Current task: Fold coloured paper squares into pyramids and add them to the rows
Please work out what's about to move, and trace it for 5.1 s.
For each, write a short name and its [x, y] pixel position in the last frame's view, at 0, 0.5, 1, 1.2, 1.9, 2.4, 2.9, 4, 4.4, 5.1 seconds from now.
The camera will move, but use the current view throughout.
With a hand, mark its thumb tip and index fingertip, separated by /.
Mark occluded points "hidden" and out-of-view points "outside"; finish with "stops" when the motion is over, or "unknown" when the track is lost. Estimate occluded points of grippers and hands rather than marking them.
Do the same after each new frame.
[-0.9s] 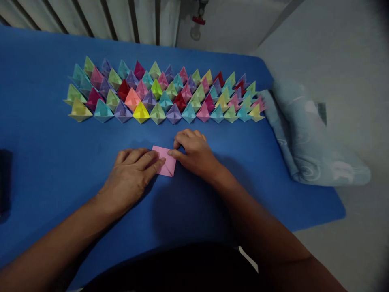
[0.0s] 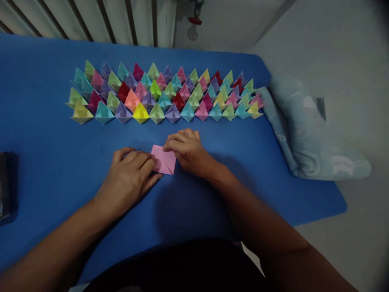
pink folded paper square: [163, 160] [162, 159] [162, 160] [162, 159] [161, 160] [161, 160] [161, 161] [162, 161] [163, 160] [172, 143]
left hand: [160, 171]/[157, 167] [155, 166]/[158, 168] [157, 170]/[157, 165] [158, 172]/[157, 166] [152, 165]/[152, 166] [152, 162]/[149, 165] [150, 161]/[149, 162] [154, 155]/[158, 156] [157, 159]/[150, 158] [177, 155]/[167, 146]
right hand: [175, 149]/[164, 152] [170, 162]/[161, 166] [164, 165]/[159, 164] [164, 162]/[160, 163] [164, 160]/[161, 162] [161, 157]/[164, 161] [161, 156]/[156, 158] [176, 135]/[170, 129] [182, 135]/[177, 130] [172, 145]/[171, 147]

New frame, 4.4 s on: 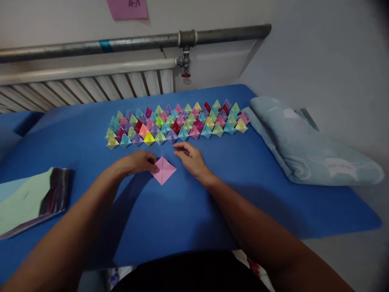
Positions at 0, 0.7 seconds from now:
pink folded paper square: [163, 170] [166, 156]
left hand: [158, 169]/[153, 168] [169, 163]/[164, 159]
right hand: [175, 151]/[172, 147] [166, 157]/[167, 159]

